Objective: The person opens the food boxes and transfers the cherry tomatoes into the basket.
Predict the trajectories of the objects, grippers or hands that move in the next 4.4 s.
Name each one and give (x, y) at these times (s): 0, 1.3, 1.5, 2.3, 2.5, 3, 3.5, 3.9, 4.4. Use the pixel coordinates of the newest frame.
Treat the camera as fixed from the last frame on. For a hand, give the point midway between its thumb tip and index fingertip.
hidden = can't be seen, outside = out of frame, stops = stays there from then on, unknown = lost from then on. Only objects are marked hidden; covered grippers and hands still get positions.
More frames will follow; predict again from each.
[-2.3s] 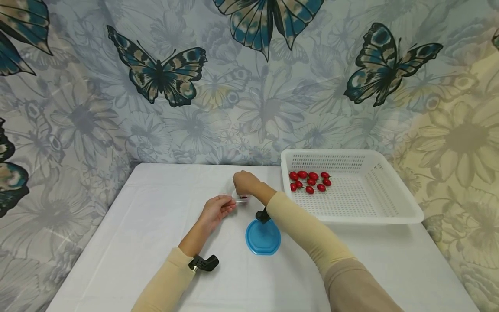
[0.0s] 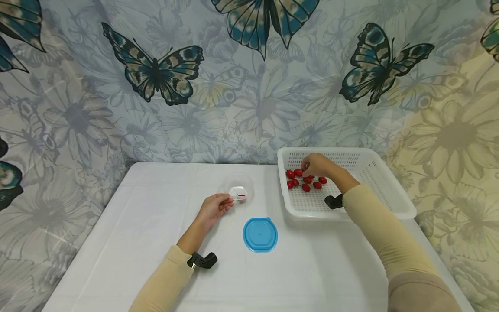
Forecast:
red cherry tomato: (305, 172) (311, 187) stops
right hand: (311, 174) (316, 186) (317, 182) (282, 164) (273, 166) (257, 168) (248, 176) (245, 183) (243, 193)

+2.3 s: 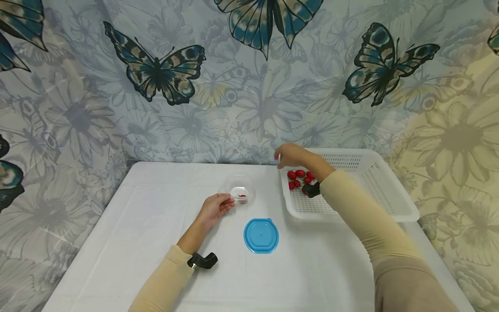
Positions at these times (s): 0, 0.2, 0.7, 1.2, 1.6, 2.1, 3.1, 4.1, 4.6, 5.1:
red cherry tomato: (242, 198) (242, 198) (242, 198) (242, 198) (242, 198) (242, 198) hidden (245, 179) (264, 170) (289, 163)
right hand: (283, 165) (275, 167) (258, 169) (249, 177) (246, 184) (244, 194) (245, 196) (248, 179) (268, 169) (293, 162)

